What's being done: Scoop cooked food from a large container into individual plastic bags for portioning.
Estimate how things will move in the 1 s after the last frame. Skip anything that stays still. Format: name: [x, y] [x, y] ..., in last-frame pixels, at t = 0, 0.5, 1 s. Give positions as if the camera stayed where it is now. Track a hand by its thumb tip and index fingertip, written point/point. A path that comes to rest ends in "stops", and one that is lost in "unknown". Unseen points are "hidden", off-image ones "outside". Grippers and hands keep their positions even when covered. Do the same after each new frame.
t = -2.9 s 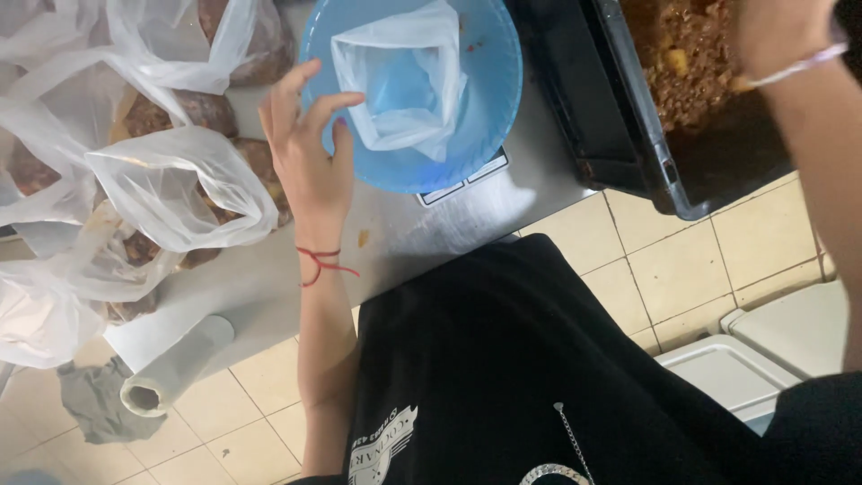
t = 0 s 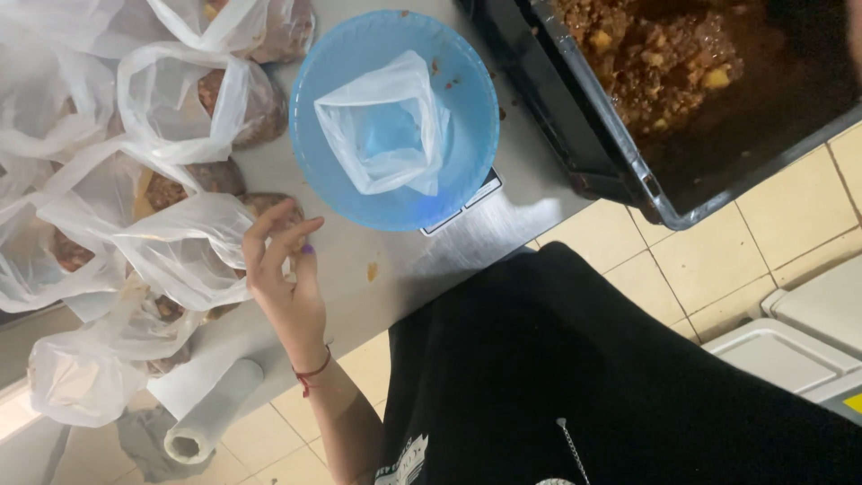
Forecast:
translucent plastic bag: [385, 125] [385, 125] [392, 102]
left hand: [307, 247]/[316, 219] [328, 171]/[335, 145] [338, 117]/[339, 96]

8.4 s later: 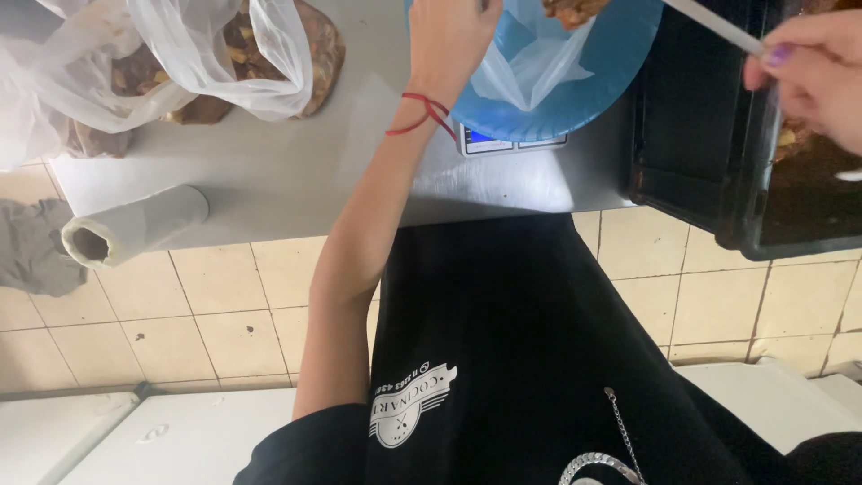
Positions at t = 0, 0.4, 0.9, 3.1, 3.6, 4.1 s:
metal serving spoon: [698, 13] [609, 41] [717, 44] hidden hidden [693, 23]
translucent plastic bag: [528, 48] [533, 34] [533, 29] [546, 17] [546, 17] [527, 42]
left hand: outside/[479, 2] [477, 5]/outside [480, 34]/outside [492, 33]/outside [491, 36]/outside [482, 31]/outside
right hand: [778, 59]/[757, 87] [674, 72]/[682, 50] [803, 122]/[774, 136] unknown

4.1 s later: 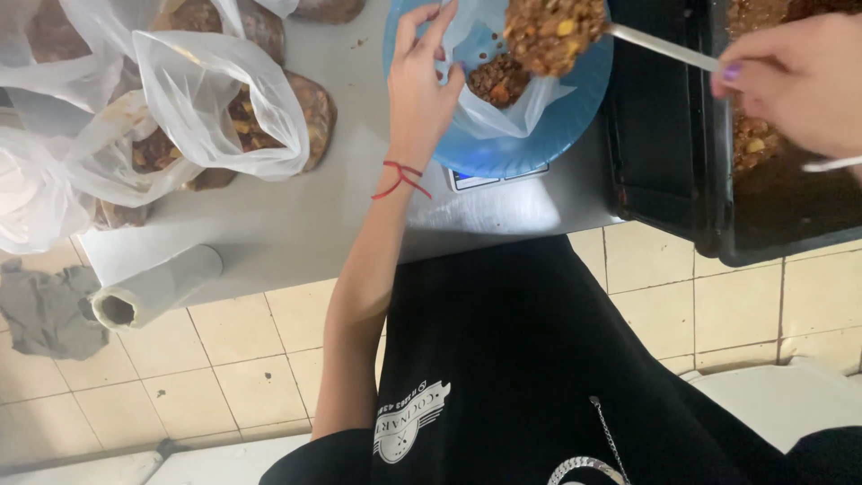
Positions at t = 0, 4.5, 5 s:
translucent plastic bag: [498, 74] [502, 39] [502, 39]
left hand: [456, 69]/[455, 6] [467, 19]/outside [461, 26]/outside

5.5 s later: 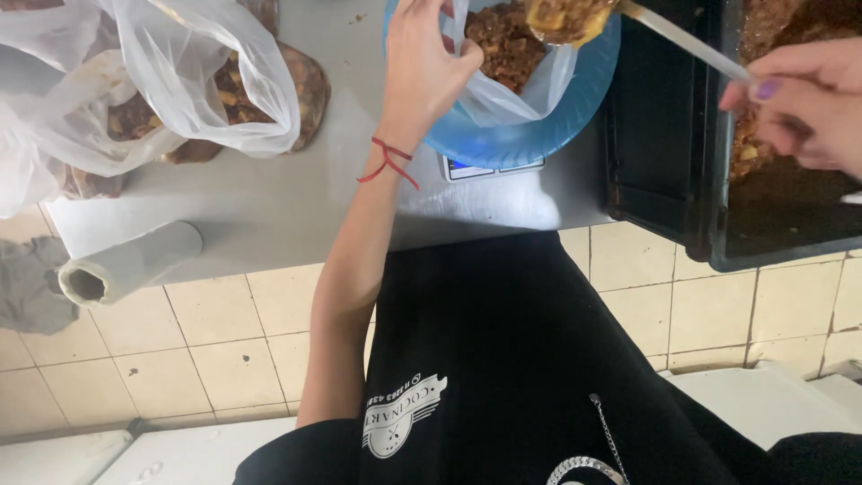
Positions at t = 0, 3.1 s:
translucent plastic bag: [512, 51] [530, 38]
left hand: [466, 41]/[453, 5] [465, 65]/[466, 15]

